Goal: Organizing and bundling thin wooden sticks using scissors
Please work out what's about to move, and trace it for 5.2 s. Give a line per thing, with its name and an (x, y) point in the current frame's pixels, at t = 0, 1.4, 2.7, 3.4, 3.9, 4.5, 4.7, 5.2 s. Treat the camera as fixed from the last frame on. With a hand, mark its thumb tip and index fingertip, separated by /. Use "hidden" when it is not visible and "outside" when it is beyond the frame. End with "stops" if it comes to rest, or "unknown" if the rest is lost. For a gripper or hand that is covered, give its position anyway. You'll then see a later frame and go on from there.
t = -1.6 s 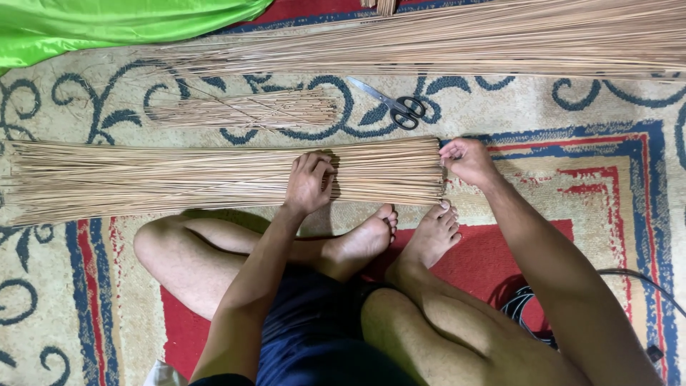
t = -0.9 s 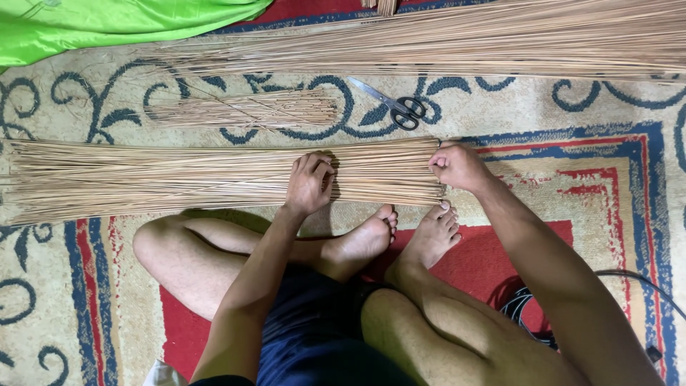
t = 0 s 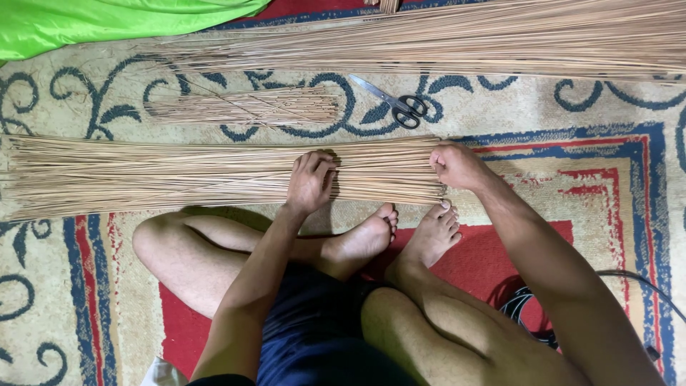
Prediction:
left hand: (333, 175)/(334, 168) (328, 166)/(334, 165) (333, 170)/(333, 172) (340, 167)/(339, 156) (361, 171)/(359, 145) stops
right hand: (435, 167)/(435, 167) (447, 156)/(444, 146) (445, 163)/(446, 155) (463, 142)/(458, 151) (469, 141)/(449, 158) (479, 133)/(453, 151) (474, 133)/(452, 154) (469, 136)/(449, 159)

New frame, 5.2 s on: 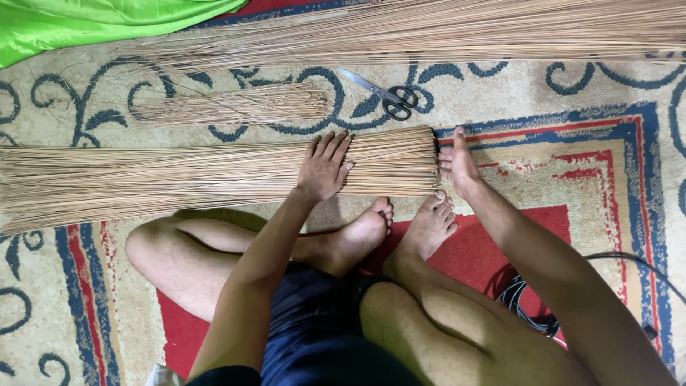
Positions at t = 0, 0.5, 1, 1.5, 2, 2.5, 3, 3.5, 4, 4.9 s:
left hand: (353, 164)/(350, 137) (353, 164)/(350, 137) (353, 164)/(350, 137) (353, 164)/(350, 137) (353, 164)/(350, 137) (352, 164)/(349, 138) (331, 151)/(325, 123) (237, 115)/(230, 103) (191, 99)/(195, 83) (234, 107)/(234, 82)
right hand: (461, 126)/(442, 149) (462, 124)/(444, 147) (466, 126)/(446, 147) (464, 126)/(446, 148) (456, 124)/(448, 143) (442, 120)/(445, 135) (346, 118)/(357, 103) (262, 103)/(263, 88) (262, 72)/(259, 64) (255, 76)/(253, 71)

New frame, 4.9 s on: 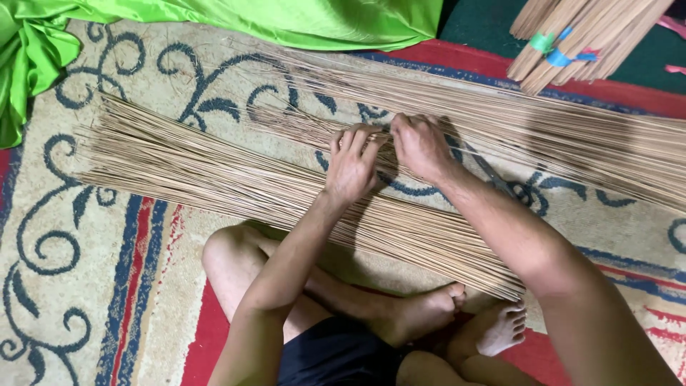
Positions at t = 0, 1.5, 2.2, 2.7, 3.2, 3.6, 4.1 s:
few long thin wooden sticks: hidden (507, 235) (469, 230) (410, 227) (360, 217) (349, 214) (352, 204)
left hand: (367, 162)/(381, 142) (409, 217)/(406, 214) (410, 219)/(407, 217) (462, 248)/(455, 242) (467, 251)/(459, 244) (461, 233)/(463, 232) (457, 229)/(463, 229)
right hand: (394, 136)/(395, 131) (507, 242)/(503, 240) (510, 250)/(508, 246) (483, 250)/(478, 246) (484, 247)/(482, 243) (535, 252)/(529, 244) (536, 252)/(531, 242)

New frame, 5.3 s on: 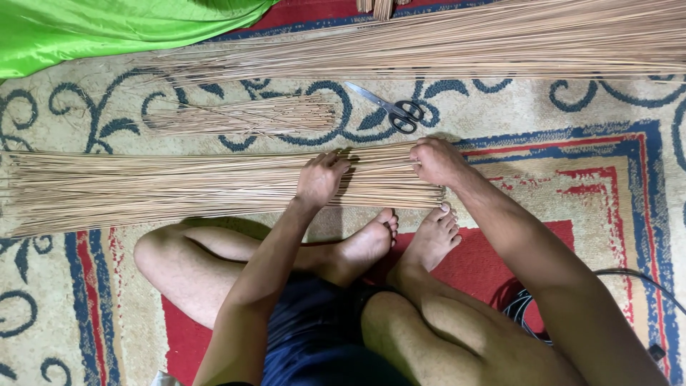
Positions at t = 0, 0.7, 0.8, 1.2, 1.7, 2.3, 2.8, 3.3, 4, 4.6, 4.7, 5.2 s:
few long thin wooden sticks: (247, 172) (239, 173) (236, 165) (233, 168) (233, 171) (232, 168) (247, 169) (259, 167) (280, 165) (302, 161) (313, 159) (341, 149)
left hand: (349, 168)/(348, 167) (329, 154)/(332, 152) (326, 144)/(330, 143) (333, 134)/(338, 133) (335, 135)/(340, 137) (338, 136)/(339, 143) (351, 152)/(353, 156) (341, 157)/(346, 155) (342, 162)/(347, 159) (339, 160)/(348, 157) (341, 160)/(347, 157) (324, 157)/(331, 157)
right hand: (413, 166)/(416, 164) (421, 137)/(417, 131) (422, 126)/(423, 116) (425, 102)/(435, 87) (426, 102)/(440, 83) (423, 106)/(431, 93) (372, 159)/(365, 146) (393, 155)/(391, 154) (382, 158)/(379, 156) (378, 158)/(376, 156) (384, 156)/(380, 153) (387, 158)/(386, 152)

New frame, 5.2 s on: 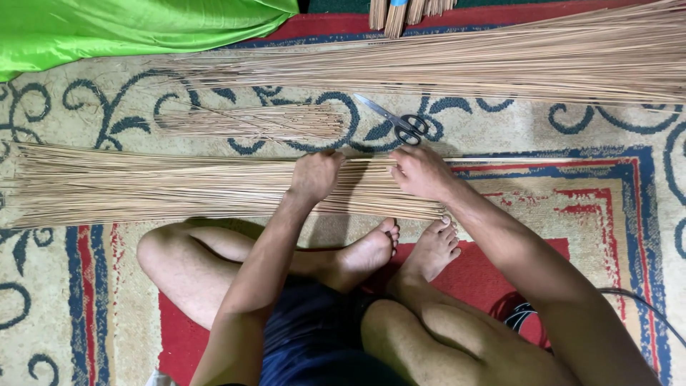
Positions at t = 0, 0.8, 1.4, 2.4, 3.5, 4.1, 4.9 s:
black-handled scissors: (398, 121) (398, 121) (398, 121) (398, 121) (398, 121) (391, 117) (377, 124)
few long thin wooden sticks: (348, 160) (395, 168) (449, 163) (449, 179) (428, 175) (412, 173) (410, 174)
left hand: (332, 166)/(338, 167) (339, 173)/(347, 173) (330, 173)/(333, 172) (357, 178)/(359, 179) (347, 176)/(344, 170) (330, 152)/(334, 143) (326, 148)/(331, 138)
right hand: (393, 171)/(392, 164) (385, 179)/(387, 174) (406, 170)/(407, 170) (386, 178)/(382, 178) (362, 162)/(360, 167) (392, 129)/(395, 131) (378, 153)/(390, 140)

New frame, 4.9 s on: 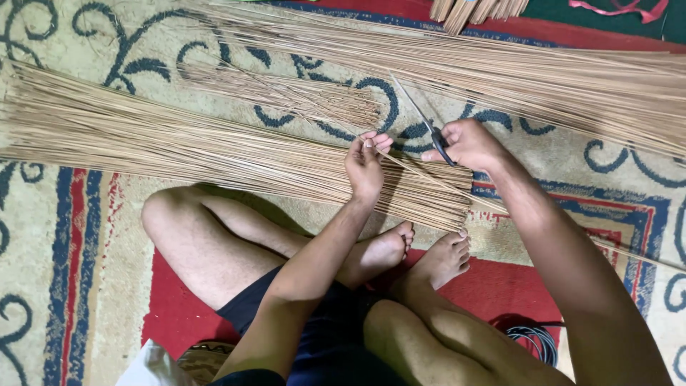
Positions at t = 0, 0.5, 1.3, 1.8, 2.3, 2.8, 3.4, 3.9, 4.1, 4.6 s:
black-handled scissors: (431, 129) (402, 148) (394, 143) (393, 142) (386, 142) (385, 143) (384, 145) (386, 134) (415, 117) (437, 120)
few long thin wooden sticks: (450, 187) (448, 188) (450, 191) (450, 190) (449, 190) (451, 191) (455, 193) (519, 219) (516, 212) (522, 214)
left hand: (366, 141)/(374, 132) (369, 144)/(375, 132) (371, 148)/(376, 139) (369, 149)/(374, 144) (370, 148)/(379, 145) (367, 150)/(376, 147) (370, 151)/(380, 152) (376, 148)/(387, 142) (361, 146)/(369, 138) (359, 141)/(367, 134)
right hand: (424, 160)/(437, 148) (424, 171)/(432, 159) (423, 155)/(428, 146) (419, 155)/(424, 142) (414, 154)/(418, 140) (409, 153)/(416, 139) (409, 158)/(414, 144) (410, 147)/(415, 137) (437, 143)/(444, 135) (447, 146)/(448, 135)

